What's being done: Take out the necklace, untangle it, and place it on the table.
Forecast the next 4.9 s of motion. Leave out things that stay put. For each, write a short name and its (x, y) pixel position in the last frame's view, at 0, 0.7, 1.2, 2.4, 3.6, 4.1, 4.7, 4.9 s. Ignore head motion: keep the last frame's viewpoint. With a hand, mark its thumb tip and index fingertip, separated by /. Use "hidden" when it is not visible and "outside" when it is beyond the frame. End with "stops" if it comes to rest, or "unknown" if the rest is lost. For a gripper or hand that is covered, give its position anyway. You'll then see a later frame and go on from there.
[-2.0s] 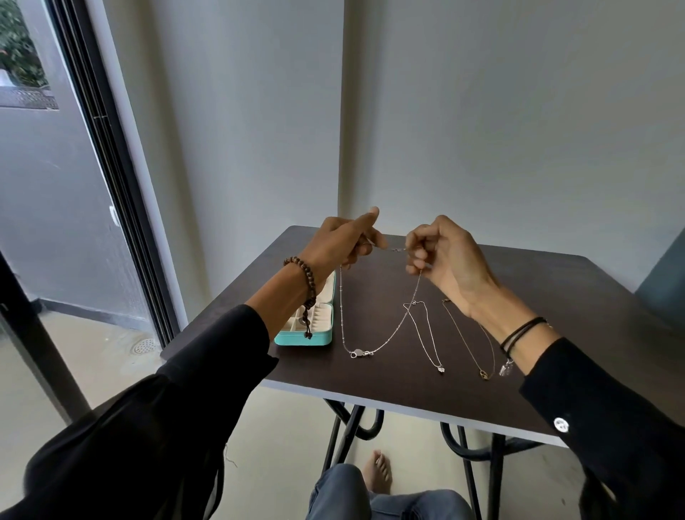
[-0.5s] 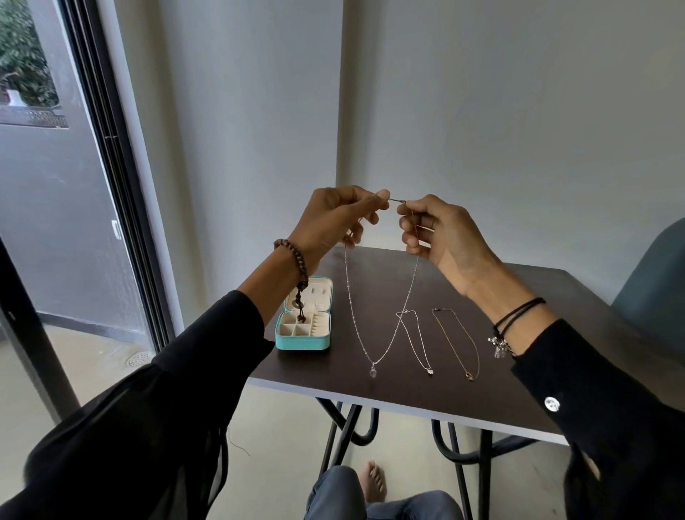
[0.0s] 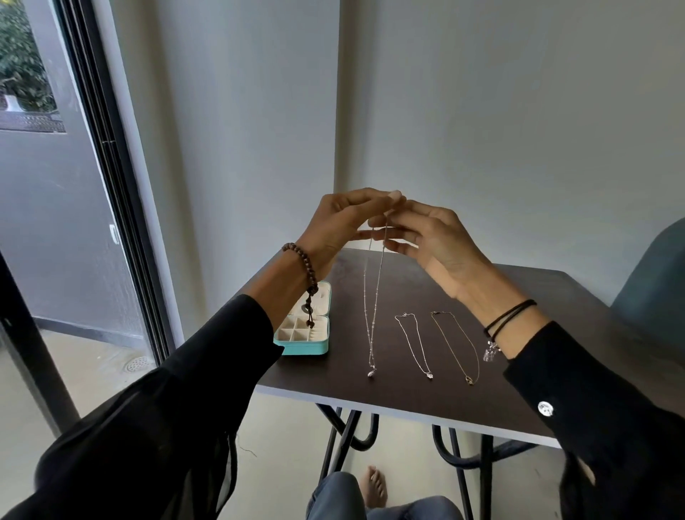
long silver necklace with oval pendant: (374, 292) (378, 289) (374, 295) (365, 327) (381, 332) stops
thin gold necklace: (457, 346) (457, 346) (457, 346) (457, 346) (460, 339) (463, 328) (466, 315) (481, 308)
left hand: (393, 197)/(399, 204) (375, 207)/(371, 204) (373, 228)/(370, 222) (355, 295)/(362, 293) (433, 317)/(425, 315) (451, 304)/(446, 305) (446, 278)/(457, 284) (457, 265)/(468, 279)
right hand: (388, 214)/(377, 214) (393, 200)/(380, 211) (389, 218)/(376, 228) (377, 294)/(375, 292) (442, 316)/(441, 310) (449, 284)/(440, 281) (465, 264)/(455, 260) (464, 259)/(453, 257)

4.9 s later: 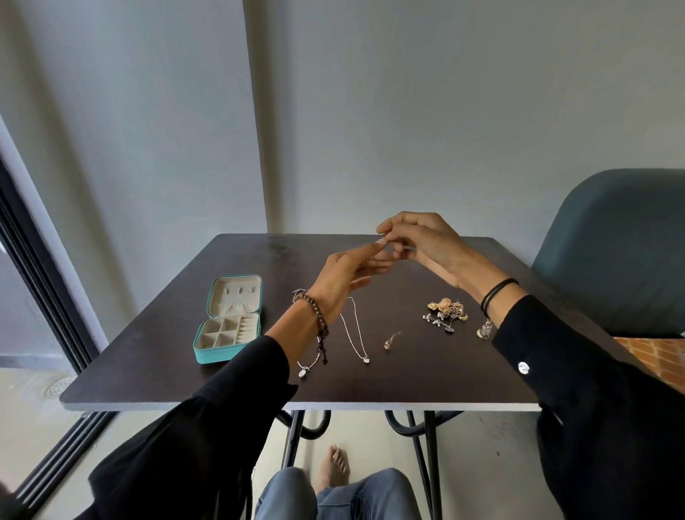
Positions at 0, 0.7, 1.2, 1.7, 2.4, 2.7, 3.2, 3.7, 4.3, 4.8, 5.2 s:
thin gold necklace: (390, 295) (395, 262) (394, 267) (387, 279) (404, 311) (402, 320) (398, 323) (400, 328) (399, 329) (393, 340) (393, 340)
left hand: (381, 243)/(394, 257) (378, 287)/(379, 303) (366, 303)/(381, 317) (357, 318)/(353, 317) (413, 367)/(402, 362) (420, 380)/(410, 367) (431, 374)/(419, 368) (437, 378)/(428, 374) (442, 381)/(432, 369) (361, 346)/(360, 339) (349, 348)/(349, 341)
right hand: (389, 236)/(378, 236) (408, 201)/(398, 202) (416, 207)/(407, 205) (412, 223)/(404, 216) (405, 249)/(401, 250) (397, 265)/(394, 265) (388, 286)/(387, 288) (388, 293)/(385, 293) (388, 292)/(388, 294) (345, 297)/(337, 296) (342, 299)/(343, 298)

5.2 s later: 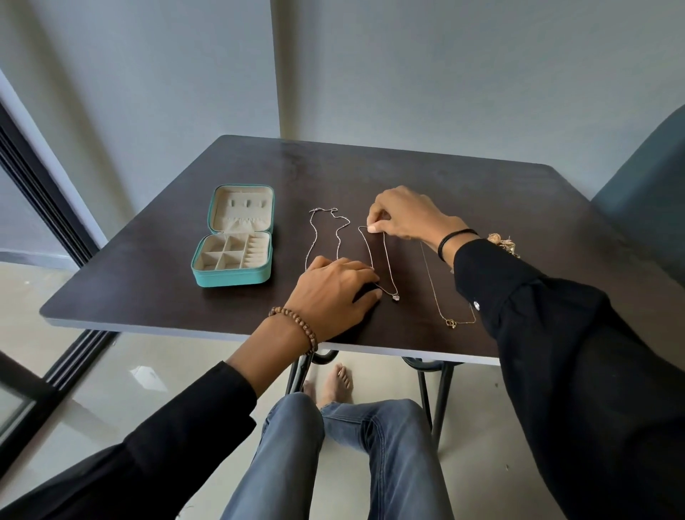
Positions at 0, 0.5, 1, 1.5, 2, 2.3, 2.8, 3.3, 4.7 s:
short silver necklace with square pendant: (379, 261) (384, 268) (404, 277) hidden (375, 202) (387, 189) (410, 214) (404, 195) (419, 220)
left hand: (380, 286)/(378, 276) (377, 287)/(374, 279) (349, 207)/(357, 200) (374, 163)/(372, 175) (358, 163)/(361, 186) (351, 200)/(357, 216) (378, 240)/(383, 252) (364, 258)/(371, 246) (386, 272)/(398, 272)
right hand: (370, 226)/(371, 225) (380, 221)/(383, 223) (378, 164)/(367, 164) (381, 144)/(369, 110) (380, 127)/(389, 137) (399, 92)/(410, 113) (418, 92)/(430, 110) (434, 125)/(425, 100) (444, 142)/(438, 148)

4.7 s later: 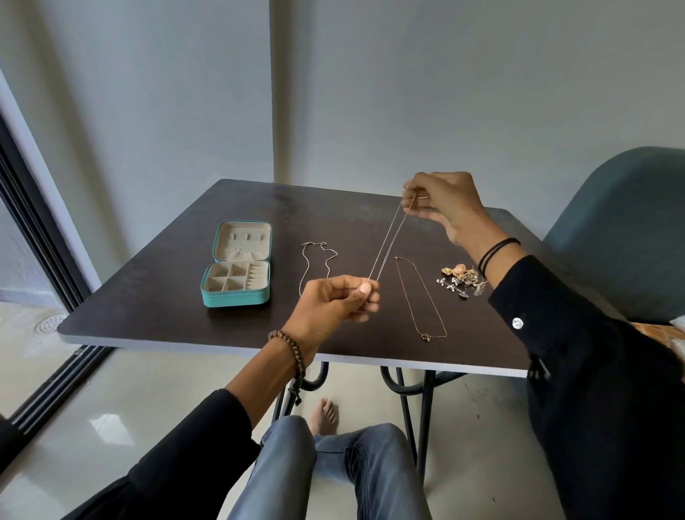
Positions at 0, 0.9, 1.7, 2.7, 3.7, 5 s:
long silver necklace with oval pendant: (317, 264) (317, 264) (317, 264) (317, 264) (300, 252) (313, 177)
short silver necklace with square pendant: (390, 240) (387, 253) (366, 277) (366, 291) stops
left hand: (368, 289)/(378, 290) (374, 303)/(370, 306) (369, 313)/(371, 316) (385, 330)/(380, 317) (329, 295)/(325, 294) (326, 273)/(341, 284)
right hand: (411, 189)/(407, 193) (393, 205)/(391, 213) (361, 241)/(362, 239) (360, 256)/(357, 254) (315, 244)/(316, 252) (361, 97)/(344, 88)

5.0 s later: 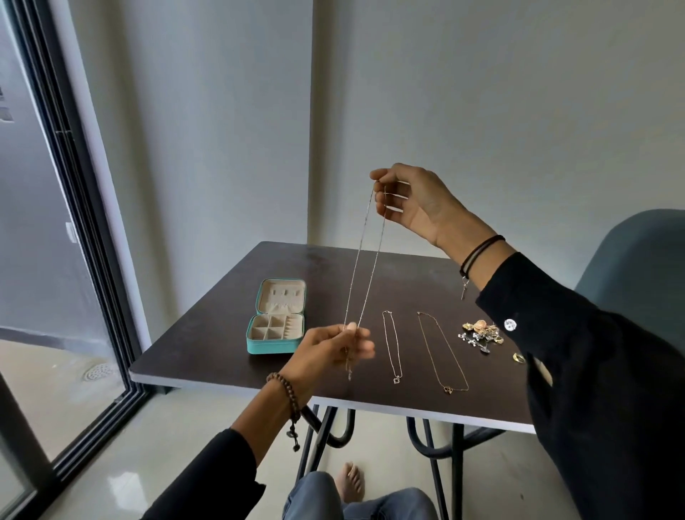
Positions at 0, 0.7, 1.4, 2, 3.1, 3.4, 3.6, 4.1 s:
long silver necklace with oval pendant: (363, 273) (367, 271) (367, 276) (362, 291) (348, 316) (347, 321) stops
left hand: (355, 326)/(369, 336) (342, 345)/(348, 351) (345, 354)/(346, 350) (356, 360)/(355, 357) (353, 370)/(349, 371) (359, 369)/(352, 370) (359, 364)/(354, 372) (358, 359)/(353, 372)
right hand: (384, 185)/(371, 179) (403, 184)/(397, 178) (388, 211)/(385, 202) (373, 221)/(369, 218) (351, 259)/(346, 257) (349, 272)/(345, 269) (349, 281)/(347, 278) (351, 289)/(347, 286)

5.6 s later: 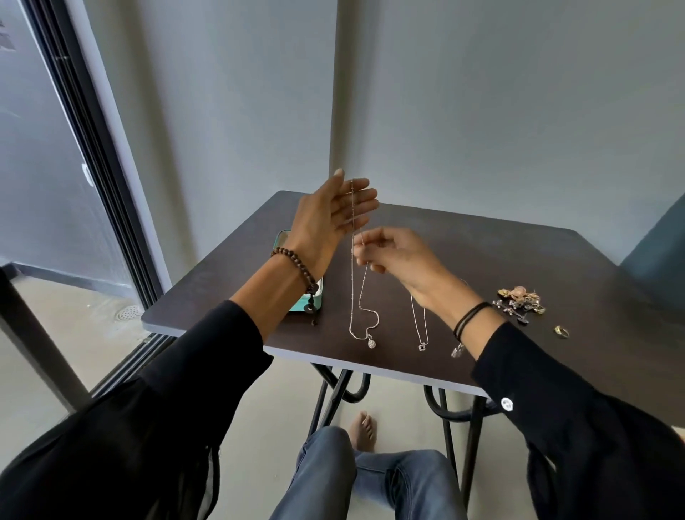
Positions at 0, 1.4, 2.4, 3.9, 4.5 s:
long silver necklace with oval pendant: (359, 273) (370, 262) (387, 250) (368, 273) (391, 277)
left hand: (341, 174)/(367, 188) (348, 164)/(397, 200) (372, 188)/(403, 226) (353, 204)/(400, 238) (362, 222)/(387, 247)
right hand: (357, 253)/(357, 247) (382, 220)/(375, 236) (393, 222)/(388, 226) (382, 263)/(378, 262) (406, 239)/(401, 244)

